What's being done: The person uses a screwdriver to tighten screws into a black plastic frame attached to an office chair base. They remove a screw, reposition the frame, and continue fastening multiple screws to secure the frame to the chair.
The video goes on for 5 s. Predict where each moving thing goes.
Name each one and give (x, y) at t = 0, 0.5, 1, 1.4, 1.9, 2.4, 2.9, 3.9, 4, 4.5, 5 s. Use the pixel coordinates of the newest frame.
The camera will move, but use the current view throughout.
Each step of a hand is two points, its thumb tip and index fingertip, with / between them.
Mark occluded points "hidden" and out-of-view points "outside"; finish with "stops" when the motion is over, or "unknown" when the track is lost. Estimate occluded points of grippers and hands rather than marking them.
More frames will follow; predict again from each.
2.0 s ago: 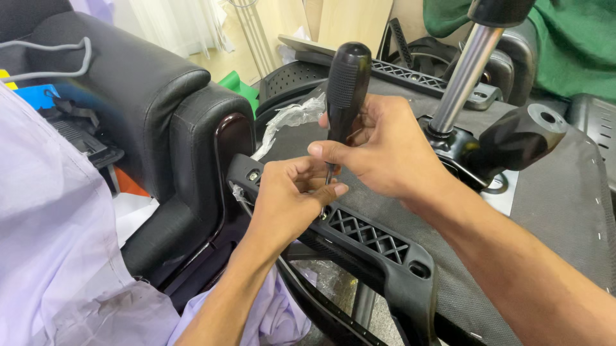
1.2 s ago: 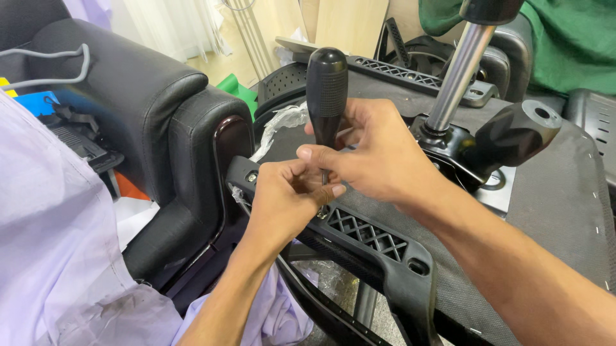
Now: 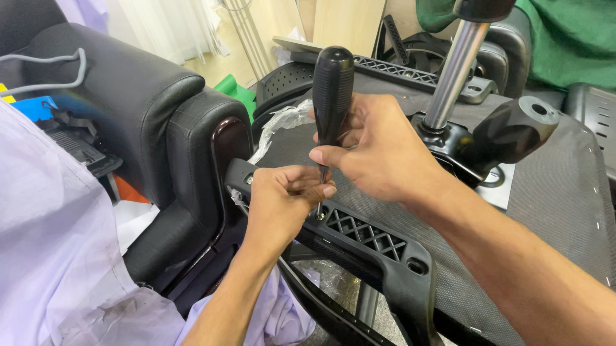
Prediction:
left hand: (333, 189)/(330, 179) (336, 190)/(330, 180) (334, 191)/(331, 181) (336, 191)/(329, 183) (334, 186)/(331, 177) (334, 192)/(332, 196) (336, 193)/(330, 179) (338, 194)/(334, 178) (337, 195)/(329, 195) (336, 196)/(335, 181) (331, 200)/(333, 186)
right hand: (315, 155)/(315, 122) (301, 146)/(312, 126) (314, 155)/(309, 126) (304, 150)/(315, 125) (316, 151)/(314, 122) (305, 156)/(329, 142) (319, 155)/(307, 121) (320, 169)/(312, 136) (306, 158)/(318, 149) (325, 162)/(321, 123) (306, 170)/(324, 152)

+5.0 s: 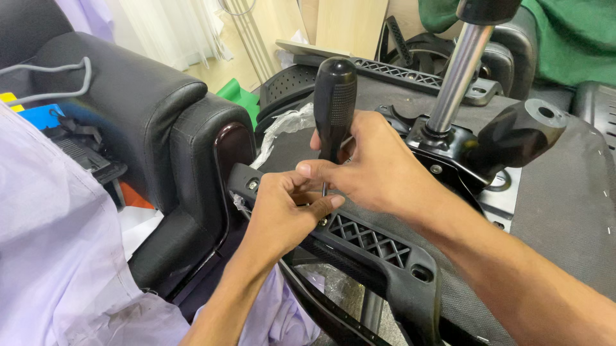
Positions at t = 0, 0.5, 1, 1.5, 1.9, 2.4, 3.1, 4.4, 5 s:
black-handled screwdriver: (332, 130) (330, 125) (325, 126) (321, 125) (323, 124) (318, 125) (316, 124) (323, 124) (319, 128)
left hand: (335, 202)/(336, 188) (338, 198)/(333, 185) (338, 202)/(322, 206) (337, 189)/(329, 179) (335, 191)/(339, 180) (339, 193)/(328, 181) (337, 189)/(330, 180) (336, 187)/(327, 179) (335, 188)/(331, 197)
right hand: (309, 173)/(327, 155) (329, 171)/(315, 136) (307, 168)/(319, 149) (320, 164)/(295, 134) (305, 158)/(309, 137) (319, 165)/(298, 132) (313, 159)/(306, 141) (319, 168)/(310, 133) (302, 165)/(307, 143)

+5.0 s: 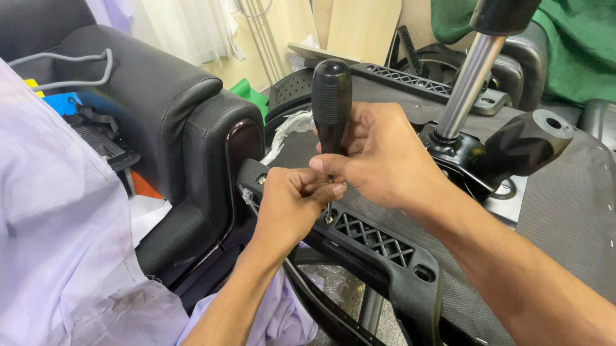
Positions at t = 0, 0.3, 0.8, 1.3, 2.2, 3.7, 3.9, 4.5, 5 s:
left hand: (342, 188)/(338, 196) (345, 187)/(335, 179) (341, 184)/(341, 185) (343, 179)/(335, 167) (344, 187)/(331, 191) (341, 174)/(338, 162) (339, 172)/(333, 160) (347, 177)/(341, 160) (348, 179)/(340, 170)
right hand: (313, 162)/(319, 142) (334, 165)/(313, 134) (318, 161)/(327, 145) (330, 160)/(307, 134) (327, 181)/(299, 149) (323, 146)/(310, 127) (318, 146)/(300, 127) (326, 151)/(327, 129) (317, 150)/(328, 134)

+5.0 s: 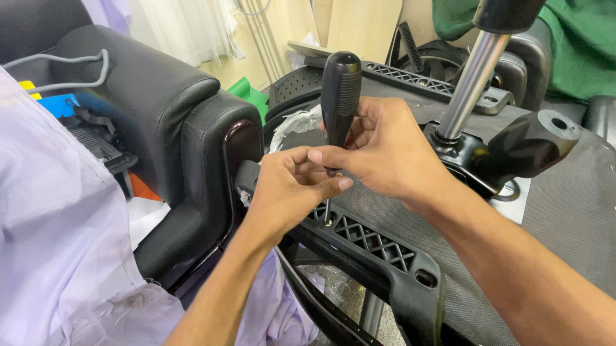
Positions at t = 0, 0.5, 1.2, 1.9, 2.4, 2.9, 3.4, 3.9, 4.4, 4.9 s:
black-handled screwdriver: (337, 125) (329, 126) (331, 125) (333, 126) (329, 127) (330, 127) (327, 132) (341, 121) (401, 114) (433, 147)
left hand: (347, 183)/(339, 173) (346, 184)/(341, 164) (338, 184)/(339, 169) (343, 179)/(347, 175) (349, 181)/(340, 168) (347, 185)/(343, 173) (342, 187)/(332, 183) (338, 187)/(330, 168) (322, 217)/(327, 214) (317, 218)/(323, 207)
right hand: (315, 154)/(326, 137) (333, 163)/(314, 123) (327, 165)/(316, 136) (317, 157)/(325, 145) (323, 158)/(310, 127) (324, 163)/(318, 135) (303, 165)/(308, 140) (324, 146)/(321, 119) (379, 119)/(388, 98) (422, 141)/(429, 142)

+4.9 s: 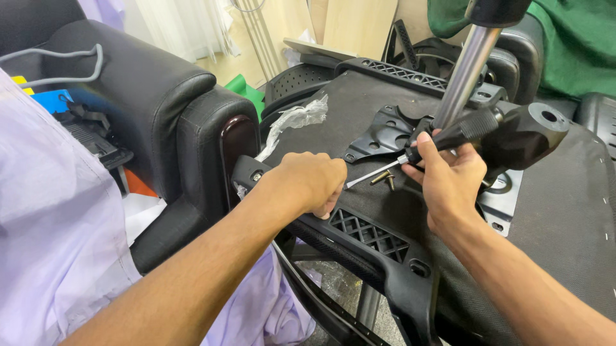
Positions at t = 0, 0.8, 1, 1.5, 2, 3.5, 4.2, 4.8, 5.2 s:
black-handled screwdriver: (433, 144) (430, 156) (430, 155) (442, 151) (457, 161) (545, 122) (516, 126) (498, 132) (496, 134)
brass-coloured screw: hidden hidden (327, 214) (363, 198) (372, 183) (389, 128) stops
left hand: (316, 215)/(322, 204) (324, 216)/(324, 208) (328, 210)/(323, 205) (359, 194)/(358, 192) (368, 178)/(362, 173) (352, 197)/(347, 169) (344, 157)/(317, 124) (347, 183)/(333, 139) (375, 168)/(364, 141)
right hand: (423, 138)/(429, 139) (421, 148)/(423, 155) (421, 149)/(424, 156) (434, 143)/(438, 147) (446, 150)/(451, 155) (503, 138)/(540, 116) (470, 144)/(527, 128) (444, 146)/(506, 150) (449, 136)/(499, 156)

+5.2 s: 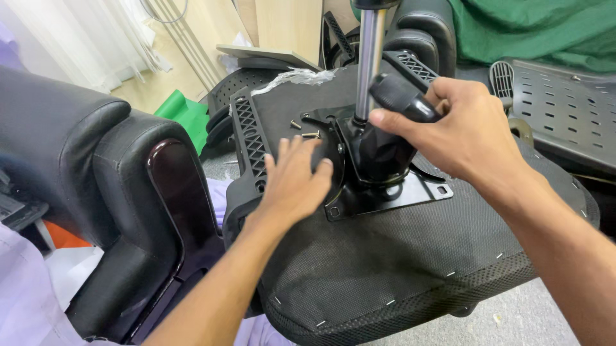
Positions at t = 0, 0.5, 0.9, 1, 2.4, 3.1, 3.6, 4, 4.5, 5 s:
black-handled screwdriver: (424, 111) (456, 160) (456, 161) (461, 158) (518, 170) (485, 211) (442, 239) (489, 155) (483, 177) (455, 195)
left hand: (327, 164)/(313, 139) (404, 207)/(339, 149) (405, 216)/(334, 153) (404, 216)/(335, 152) (376, 207)/(332, 145) (407, 209)/(347, 165) (382, 203)/(339, 162) (346, 194)/(315, 153) (320, 182)/(300, 148) (410, 237)/(386, 171)
right hand: (381, 122)/(432, 131) (435, 172)/(451, 162) (435, 171)/(453, 162) (439, 167)/(460, 164) (481, 181)/(545, 194) (456, 232)/(523, 257) (423, 265)/(489, 282) (446, 178)/(478, 195) (453, 195)/(477, 206) (438, 216)/(463, 224)

